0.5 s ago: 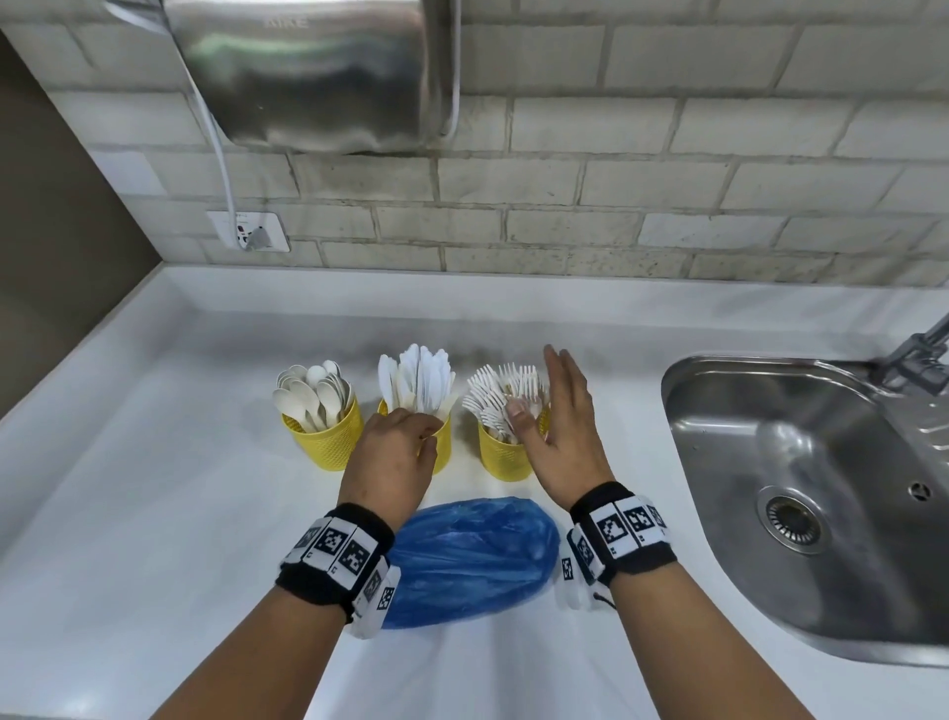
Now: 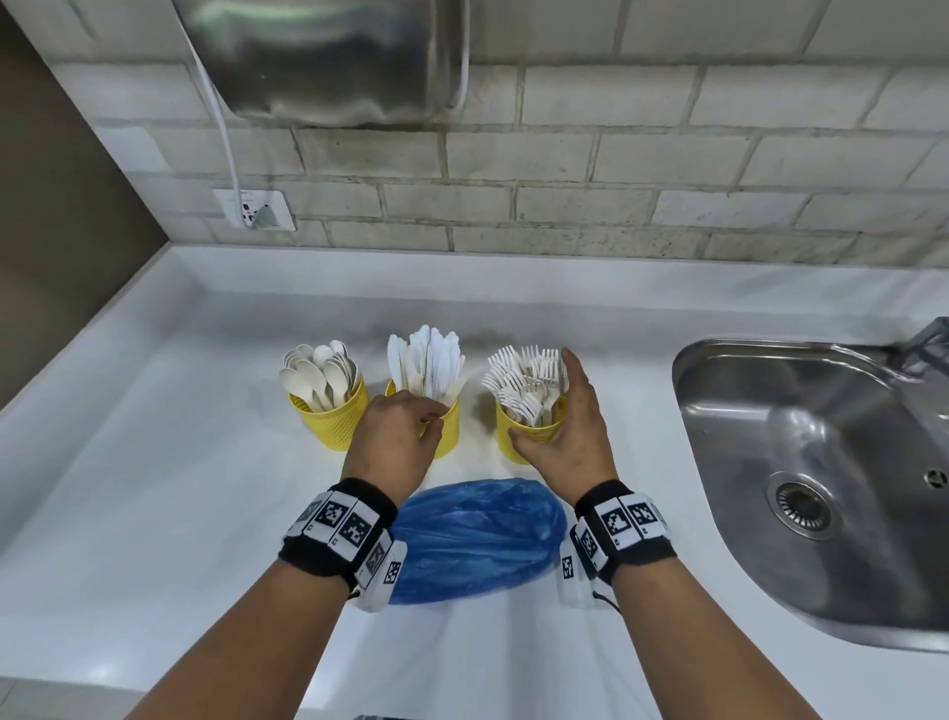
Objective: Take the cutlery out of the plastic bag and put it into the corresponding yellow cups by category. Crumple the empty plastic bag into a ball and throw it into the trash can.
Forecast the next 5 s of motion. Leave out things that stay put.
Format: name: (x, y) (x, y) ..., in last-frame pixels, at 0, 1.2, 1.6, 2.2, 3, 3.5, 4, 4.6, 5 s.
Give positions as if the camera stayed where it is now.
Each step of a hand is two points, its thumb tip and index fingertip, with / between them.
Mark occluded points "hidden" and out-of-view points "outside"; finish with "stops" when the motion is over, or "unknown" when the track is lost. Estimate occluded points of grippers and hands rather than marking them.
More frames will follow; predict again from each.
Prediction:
blue plastic bag: (477, 539) (460, 532) (434, 464) (337, 520) (262, 496) (226, 507) (190, 489) (194, 553) (242, 565)
left hand: (435, 420)/(444, 408) (414, 543)/(398, 547) (394, 478)/(402, 473) (313, 561)/(307, 547) (176, 527)/(226, 509) (158, 568)/(219, 580) (110, 529)/(175, 483) (108, 626)/(156, 635) (203, 586)/(238, 597)
right hand: (513, 430)/(567, 353) (420, 579)/(425, 474) (463, 481)/(459, 459) (296, 564)/(313, 436) (252, 520)/(271, 503) (196, 500)/(185, 480) (178, 567)/(215, 565) (188, 563)/(201, 572) (194, 581)/(240, 589)

